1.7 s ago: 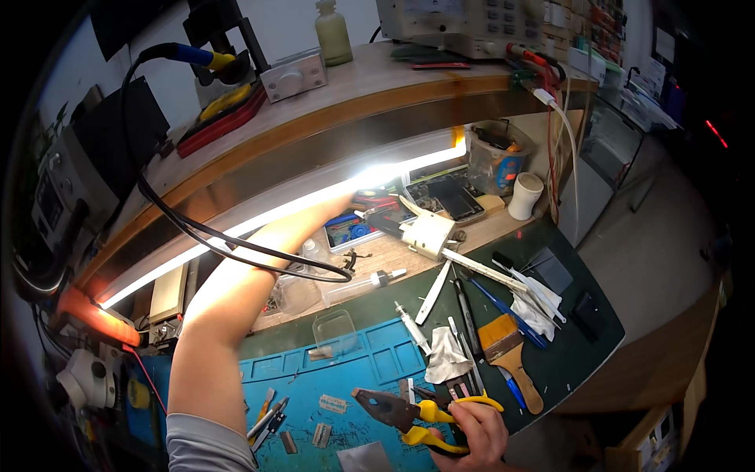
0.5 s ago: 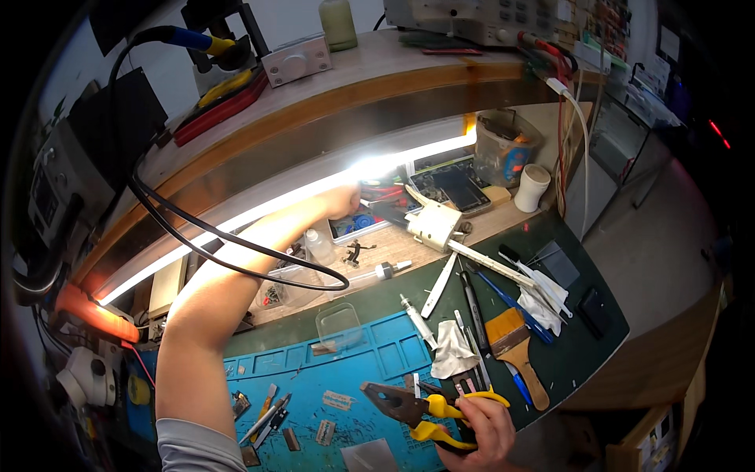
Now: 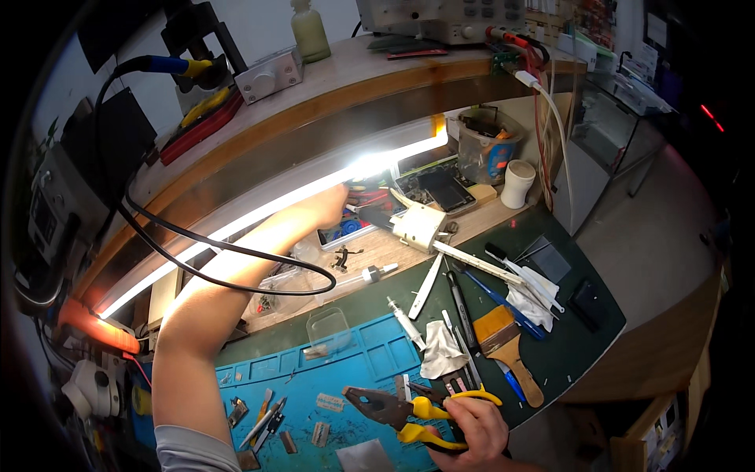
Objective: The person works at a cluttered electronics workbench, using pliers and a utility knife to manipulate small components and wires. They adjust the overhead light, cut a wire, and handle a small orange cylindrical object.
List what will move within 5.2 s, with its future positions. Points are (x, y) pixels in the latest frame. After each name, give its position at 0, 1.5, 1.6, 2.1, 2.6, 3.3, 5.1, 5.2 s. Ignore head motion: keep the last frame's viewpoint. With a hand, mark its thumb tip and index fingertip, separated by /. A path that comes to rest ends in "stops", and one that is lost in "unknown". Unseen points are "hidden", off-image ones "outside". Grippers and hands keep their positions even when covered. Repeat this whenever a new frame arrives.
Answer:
white glue dispenser gun: (419, 227) (431, 237) stops
left hand: (335, 206)/(340, 201) (373, 219)/(384, 202) (364, 229)/(375, 216) (351, 202)/(357, 185) (358, 207)/(363, 190) (359, 214)/(363, 199) (361, 187)/(361, 176) (362, 188)/(361, 176)

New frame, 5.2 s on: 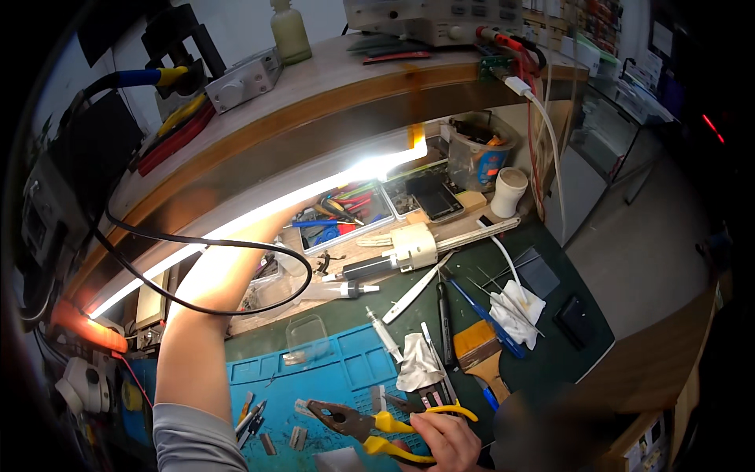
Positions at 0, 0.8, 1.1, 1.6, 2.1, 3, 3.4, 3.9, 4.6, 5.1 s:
large yellow-handled combination pliers: (373, 430) (374, 427) (373, 428) (392, 415) (463, 407) (397, 441) (433, 427) (450, 404) (441, 410) (329, 469)
orange screwdriver with yellow cap: hidden hidden hidden (396, 217) (368, 429) (263, 441) (273, 434) (286, 443) (293, 447) (316, 450)
left hand: (350, 191)/(350, 179) (350, 188)/(352, 178) (334, 182)/(337, 172) (359, 245)/(384, 239) (328, 421)/(338, 397) (282, 456)/(286, 446) (292, 445)/(291, 437) (304, 454)/(300, 446) (307, 455)/(307, 451) (322, 457)/(328, 450)
right hand: (390, 449)/(420, 416) (389, 451)/(417, 417) (389, 451)/(418, 416) (412, 435)/(430, 408) (424, 442)/(452, 401) (373, 464)/(391, 436) (396, 447)/(421, 421) (413, 436)/(431, 407) (403, 442)/(421, 414) outside

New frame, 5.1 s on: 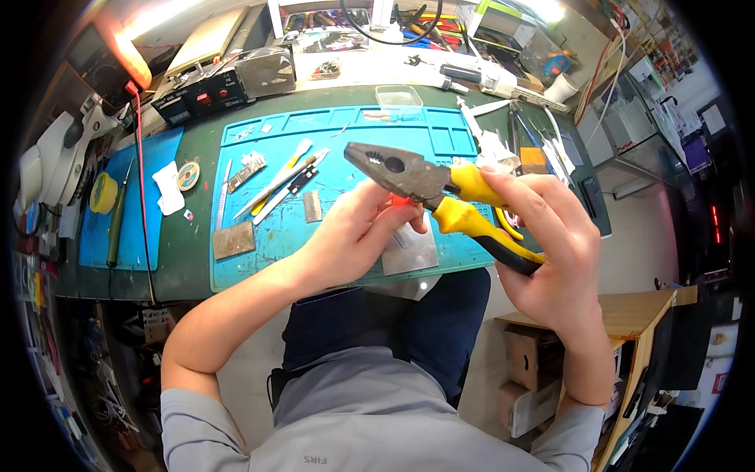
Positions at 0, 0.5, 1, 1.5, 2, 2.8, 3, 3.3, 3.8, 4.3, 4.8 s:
large yellow-handled combination pliers: (451, 195) (476, 159) (496, 168) (483, 192) (436, 207) (425, 212) (424, 213) (422, 212) (421, 211) (455, 207) (463, 193)
orange screwdriver with yellow cap: (400, 201) (402, 197) (405, 196) (376, 175) (340, 162) (348, 178) (352, 180) (354, 181) (358, 183) (379, 198) (392, 203)
left hand: (406, 210)/(415, 202) (409, 215)/(417, 194) (412, 215)/(418, 200) (394, 194)/(398, 179) (361, 174)/(363, 164) (373, 195)/(371, 182) (376, 198)/(373, 184) (377, 198)/(375, 185) (379, 201)/(377, 189) (389, 214)/(395, 200) (399, 220)/(408, 201)
right hand: (515, 236)/(494, 168) (540, 227)/(511, 138) (538, 228)/(515, 143) (478, 270)/(463, 203) (442, 285)/(427, 231) (439, 285)/(418, 233) (439, 286)/(418, 233) (437, 285)/(418, 233) (437, 285)/(418, 234) (459, 282)/(449, 220) (541, 241)/(508, 162)

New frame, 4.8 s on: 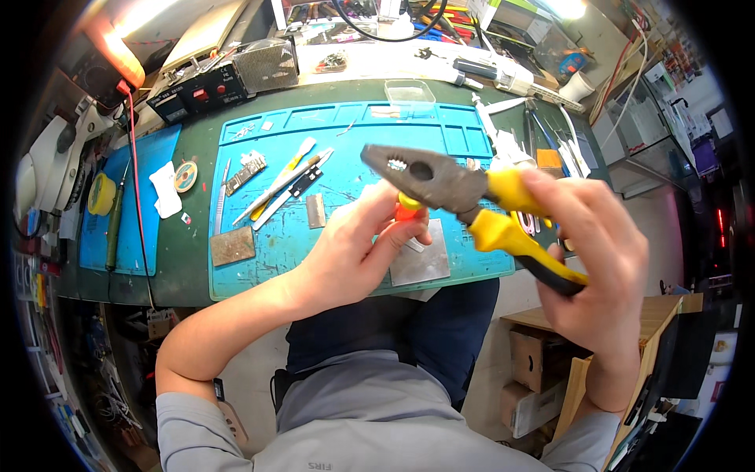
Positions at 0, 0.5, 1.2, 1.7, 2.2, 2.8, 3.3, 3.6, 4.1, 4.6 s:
large yellow-handled combination pliers: (486, 205) (560, 194) (437, 218) (435, 216) (431, 218) (463, 213) (536, 192) (504, 213) (502, 205) (431, 217)
orange screwdriver with yellow cap: (406, 210) (408, 203) (377, 183) (372, 187) (377, 191) (400, 210) (413, 215) (414, 213) (406, 207) (371, 190)
small silver metal strip: (414, 245) (414, 245) (403, 239) (407, 240) (408, 240) (415, 247) (415, 247) (415, 247) (415, 247) (400, 238)
left hand: (413, 228)/(423, 208) (416, 227)/(424, 212) (394, 205)/(398, 185) (393, 210)/(395, 191) (398, 215)/(399, 195) (412, 230)/(418, 214) (421, 233)/(428, 223) (421, 237)/(432, 221) (417, 225)/(424, 212) (390, 213)/(394, 194)
right hand: (565, 259)/(539, 175) (567, 263)/(557, 161) (462, 290)/(439, 236) (461, 289)/(437, 233) (461, 291)/(435, 232) (480, 285)/(473, 221) (588, 257)/(570, 166) (561, 273)/(553, 181) (499, 292)/(484, 211) (453, 291)/(433, 225)

